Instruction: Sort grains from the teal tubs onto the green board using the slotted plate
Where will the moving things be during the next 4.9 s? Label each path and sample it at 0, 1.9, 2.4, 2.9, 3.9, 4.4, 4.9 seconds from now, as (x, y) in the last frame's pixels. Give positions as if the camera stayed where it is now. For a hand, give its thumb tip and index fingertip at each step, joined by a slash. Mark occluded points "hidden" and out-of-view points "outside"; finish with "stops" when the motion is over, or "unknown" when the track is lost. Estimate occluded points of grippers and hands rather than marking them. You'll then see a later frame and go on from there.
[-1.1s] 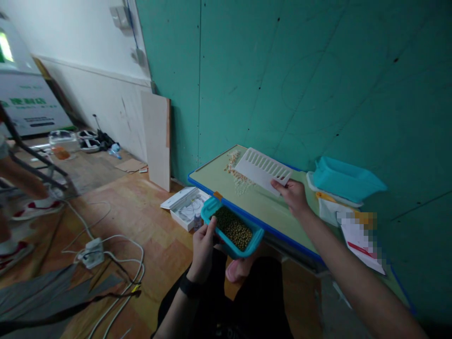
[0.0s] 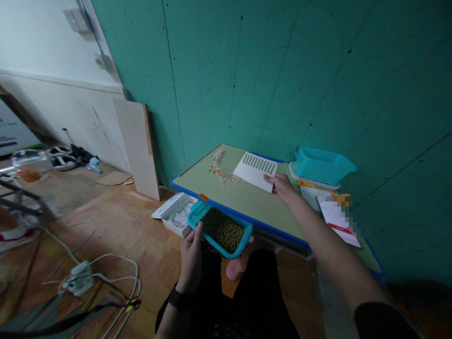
white slotted plate: (256, 171) (250, 171) (247, 174) (245, 174) (236, 175) stops
right hand: (260, 176)/(264, 176) (256, 178)/(260, 178) (255, 179)/(258, 180) (253, 179)/(256, 181) (244, 181)/(247, 183) stops

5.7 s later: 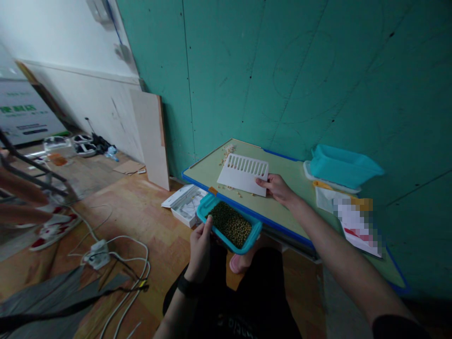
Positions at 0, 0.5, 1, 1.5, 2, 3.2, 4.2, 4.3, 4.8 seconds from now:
teal tub of beans: (230, 224) (229, 224) (229, 224) (229, 224) (229, 223) (222, 221) (220, 220) (220, 220) (215, 219)
white slotted plate: (243, 174) (242, 176) (242, 177) (245, 175) (278, 194) (255, 194) (246, 190) (250, 185) (243, 176)
left hand: (213, 218)/(214, 232) (213, 218)/(215, 232) (213, 218)/(214, 233) (212, 218)/(214, 232) (211, 218)/(214, 233) (205, 213)/(208, 229) (202, 211)/(204, 227) (201, 211)/(203, 227) (197, 209)/(200, 222)
right hand: (254, 181)/(255, 183) (254, 183)/(254, 183) (254, 183)/(254, 185) (259, 182)/(259, 183) (286, 203)/(285, 205) (264, 202)/(264, 202) (255, 199)/(255, 200) (256, 194)/(257, 195) (250, 184)/(253, 187)

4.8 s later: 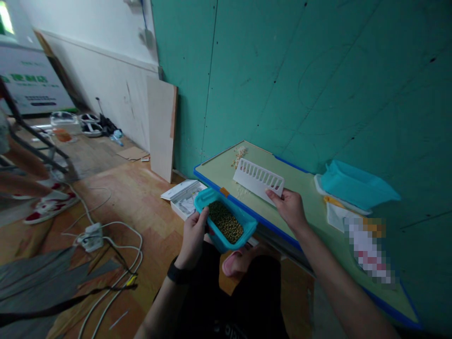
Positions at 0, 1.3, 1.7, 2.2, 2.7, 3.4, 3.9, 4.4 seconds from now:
teal tub of beans: (225, 221) (226, 231) (227, 226) (229, 226) (228, 225) stops
white slotted plate: (258, 181) (221, 200) (228, 186) (246, 188) (257, 186) (266, 173) (275, 169) (250, 154)
right hand: (266, 190)/(266, 193) (245, 215)/(232, 204) (245, 202)/(237, 193) (267, 206)/(257, 197) (275, 205)/(268, 199) (275, 187)/(273, 189) (278, 182)/(279, 184) (255, 162)/(257, 162)

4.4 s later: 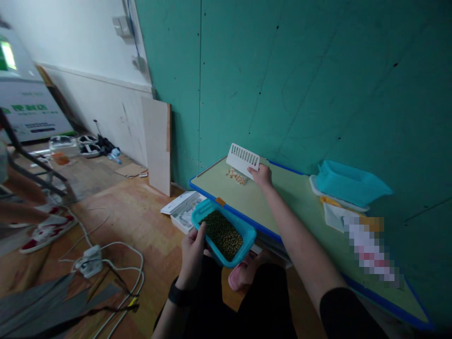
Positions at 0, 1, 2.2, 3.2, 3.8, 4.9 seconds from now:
teal tub of beans: (223, 234) (211, 224) (218, 226) (220, 225) (227, 230) (228, 228)
white slotted plate: (243, 161) (234, 165) (235, 168) (234, 170) (234, 172) (258, 191)
left hand: (206, 223)/(207, 234) (193, 211)/(191, 224) (201, 213)/(199, 229) (203, 214)/(201, 229) (210, 215)/(208, 232) (211, 214)/(210, 230)
right hand: (248, 168)/(251, 168) (242, 171)/(243, 168) (243, 173)/(244, 170) (241, 176)/(242, 172) (241, 179)/(242, 174) (265, 202)/(267, 199)

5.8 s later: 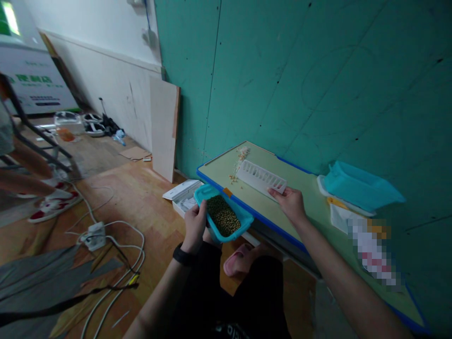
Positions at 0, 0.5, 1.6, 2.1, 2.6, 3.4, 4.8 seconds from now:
teal tub of beans: (224, 215) (223, 215) (213, 210) (211, 207) (227, 216) (232, 219) (233, 219)
white slotted plate: (261, 179) (261, 188) (243, 169) (238, 178) (262, 165) (255, 163) (249, 166)
left hand: (207, 198)/(206, 216) (207, 199)/(206, 216) (196, 195)/(196, 208) (194, 191)/(194, 206) (210, 201)/(209, 217) (222, 208)/(217, 223) (221, 211)/(218, 222)
right hand: (268, 189)/(269, 188) (269, 199)/(270, 198) (249, 177)/(251, 175) (245, 187)/(245, 186) (268, 174)/(269, 174) (261, 172)/(262, 169) (257, 173)/(257, 171)

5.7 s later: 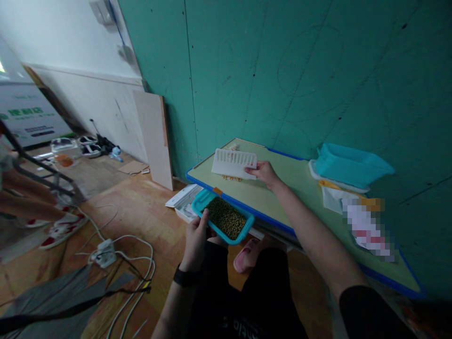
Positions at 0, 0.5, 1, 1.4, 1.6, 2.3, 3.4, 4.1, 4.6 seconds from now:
white slotted plate: (234, 164) (233, 165) (229, 167) (228, 168) (233, 163) (270, 185) (258, 183) (257, 183) (253, 187)
right hand: (242, 171)/(243, 167) (241, 172)/(242, 168) (238, 174)/(239, 170) (238, 176)/(238, 171) (244, 171)/(244, 168) (279, 194)/(279, 194) (265, 193)/(267, 193) (265, 193)/(266, 193) (261, 197)/(262, 195)

